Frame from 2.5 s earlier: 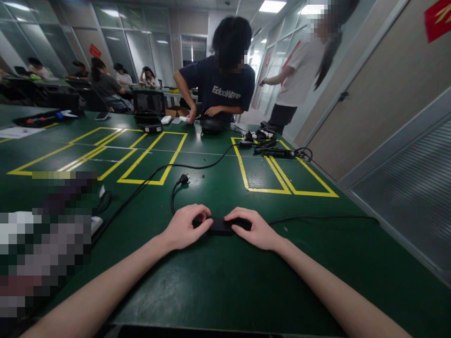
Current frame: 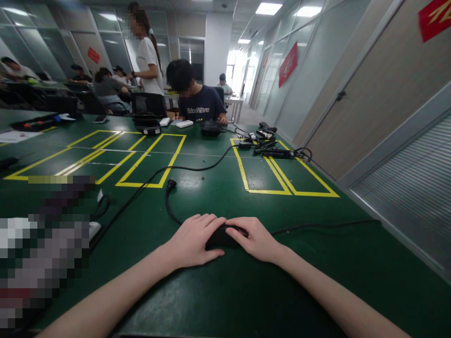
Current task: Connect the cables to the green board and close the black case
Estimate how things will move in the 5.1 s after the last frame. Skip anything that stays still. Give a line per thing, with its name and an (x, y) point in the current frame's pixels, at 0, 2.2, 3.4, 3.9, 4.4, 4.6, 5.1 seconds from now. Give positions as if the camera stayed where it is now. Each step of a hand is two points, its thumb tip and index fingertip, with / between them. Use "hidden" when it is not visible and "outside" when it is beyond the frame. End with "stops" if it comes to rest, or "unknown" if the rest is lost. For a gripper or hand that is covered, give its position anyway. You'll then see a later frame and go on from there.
green circuit board with black power cables: (223, 237) hidden (312, 187) (290, 193) (268, 199) (256, 202) (221, 258)
black case bottom half: (223, 243) hidden (309, 192) (287, 197) (261, 202) (247, 205) (219, 271)
black case top half: (223, 234) hidden (313, 188) (290, 190) (264, 193) (250, 194) (209, 248)
left hand: (221, 249)/(224, 224) (219, 249)/(215, 248) (219, 250)/(215, 248) (219, 249)/(215, 248) (218, 249)/(215, 248) (219, 246)/(216, 245) (227, 279)/(216, 252)

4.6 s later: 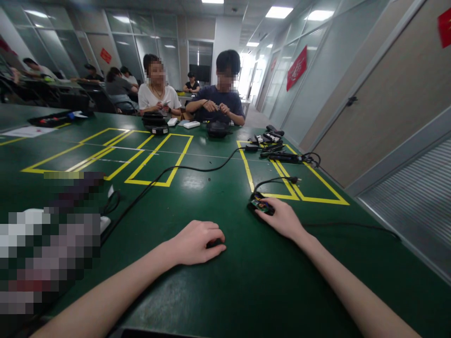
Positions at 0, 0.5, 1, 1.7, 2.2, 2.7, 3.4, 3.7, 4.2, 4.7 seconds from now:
green circuit board with black power cables: (262, 206) (227, 260) (227, 245) (231, 245) (231, 249) (229, 239) (227, 234) (229, 235) (228, 232) (226, 230)
black case bottom half: (254, 207) (228, 250) stops
black case top half: (256, 197) (217, 249) (219, 236) (219, 225) (223, 222) (227, 216) stops
left hand: (224, 247)/(221, 247) (232, 281)/(221, 253) (227, 278)/(223, 242) (225, 268)/(220, 221) (225, 267)/(218, 220) (222, 263)/(221, 227) (227, 246)/(220, 224) (229, 246)/(217, 224) (215, 231)/(217, 227) (213, 230)/(218, 226)
right hand: (258, 211)/(258, 205) (228, 274)/(223, 258) (229, 254)/(228, 244) (232, 255)/(229, 244) (232, 258)/(230, 250) (230, 247)/(230, 239) (233, 240)/(230, 230) (234, 245)/(227, 231) (233, 238)/(224, 221) (236, 233)/(231, 221)

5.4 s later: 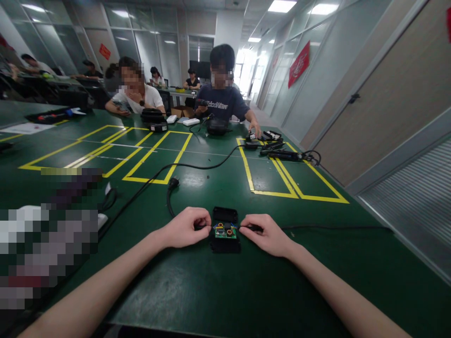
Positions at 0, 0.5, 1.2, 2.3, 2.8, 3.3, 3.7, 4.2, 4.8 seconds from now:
green circuit board with black power cables: (225, 231) (224, 241) (225, 232) stops
black case bottom half: (225, 246) (226, 247) (226, 238) (226, 239) (225, 237) stops
left hand: (206, 229)/(205, 233) (205, 239)/(203, 241) (211, 224)/(205, 232) (215, 225)/(206, 233) (215, 221)/(207, 228) (214, 220)/(210, 224) (212, 218)/(219, 210) (212, 219)/(215, 222) (207, 222)/(213, 217)
right hand: (238, 228)/(243, 236) (238, 238)/(242, 243) (238, 225)/(247, 236) (237, 226)/(246, 235) (237, 226)/(238, 233) (237, 223)/(240, 231) (236, 220)/(240, 223) (234, 221)/(232, 211) (235, 224)/(231, 217)

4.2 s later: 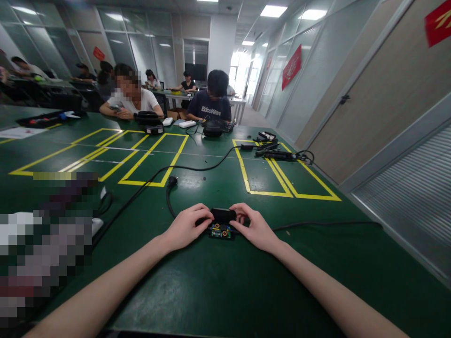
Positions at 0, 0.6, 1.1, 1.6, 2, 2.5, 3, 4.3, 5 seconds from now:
green circuit board with black power cables: (221, 231) (221, 231) (220, 233) (220, 231) (219, 234) (218, 227) (221, 232) (297, 183) (306, 188)
black case bottom half: (221, 237) (221, 237) (220, 237) (220, 235) (219, 237) (219, 232) (221, 236) (296, 188) (303, 192)
black case top half: (223, 215) (222, 218) (220, 229) (220, 227) (219, 231) (215, 222) (221, 229) (297, 181) (306, 187)
left hand: (209, 220)/(212, 223) (204, 224)/(211, 218) (213, 245)/(214, 226) (219, 238)/(210, 230) (220, 243)/(210, 234) (221, 227)/(209, 233) (223, 241)/(211, 235) (216, 232)/(214, 235) (214, 232)/(212, 235)
right hand: (231, 222)/(229, 212) (233, 224)/(228, 218) (230, 239)/(228, 231) (223, 236)/(223, 229) (221, 239)/(223, 232) (227, 234)/(216, 227) (222, 240)/(221, 232) (296, 182)/(298, 177) (302, 188)/(305, 186)

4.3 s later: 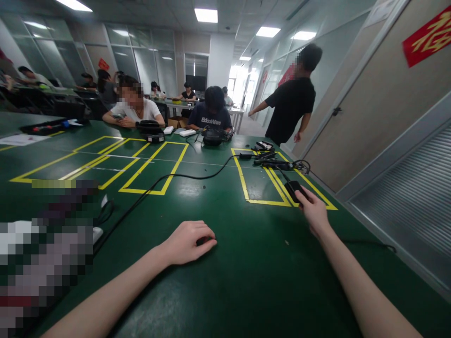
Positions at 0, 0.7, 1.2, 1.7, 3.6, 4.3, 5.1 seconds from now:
green circuit board with black power cables: (295, 192) (303, 197) (314, 196) (308, 199) (310, 203) (226, 237) (220, 244)
black case bottom half: (293, 196) (301, 201) (312, 200) (305, 202) (300, 202) (223, 244) (216, 252)
black case top half: (295, 190) (303, 195) (314, 194) (307, 196) (306, 198) (223, 223) (217, 222)
left hand: (216, 241)/(214, 244) (213, 241)/(211, 245) (213, 243)/(211, 247) (214, 242)/(212, 246) (201, 236)/(203, 228) (209, 241)/(213, 224) (208, 263)/(212, 235)
right hand: (294, 191)/(295, 185) (299, 197)/(303, 195) (311, 196)/(314, 192) (304, 198)/(309, 195) (302, 204)/(306, 202) (228, 243)/(221, 232) (215, 254)/(214, 238)

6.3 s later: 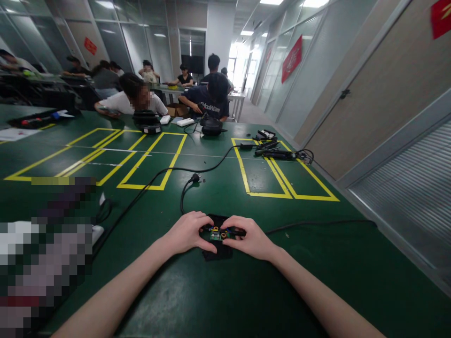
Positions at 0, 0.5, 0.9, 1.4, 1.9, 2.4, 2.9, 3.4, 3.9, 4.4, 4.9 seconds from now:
black case bottom half: (217, 253) (217, 253) (217, 253) (217, 253) (217, 253) (217, 253) (217, 241) stops
left hand: (217, 255)/(211, 230) (218, 251)/(209, 231) (217, 238)/(207, 230) (205, 228)/(208, 223) (200, 227)/(202, 229) (197, 241)/(200, 242) (198, 234)/(199, 237) (201, 232)/(199, 239) (206, 231)/(199, 230) (208, 230)/(212, 226) (207, 232)/(212, 228)
right hand: (222, 243)/(220, 233) (223, 238)/(218, 234) (223, 243)/(216, 234) (224, 232)/(218, 219) (233, 226)/(233, 232) (234, 238)/(230, 241) (234, 233)/(226, 233) (234, 233)/(229, 238) (233, 229)/(229, 233) (230, 222)/(228, 216) (228, 224)/(225, 218)

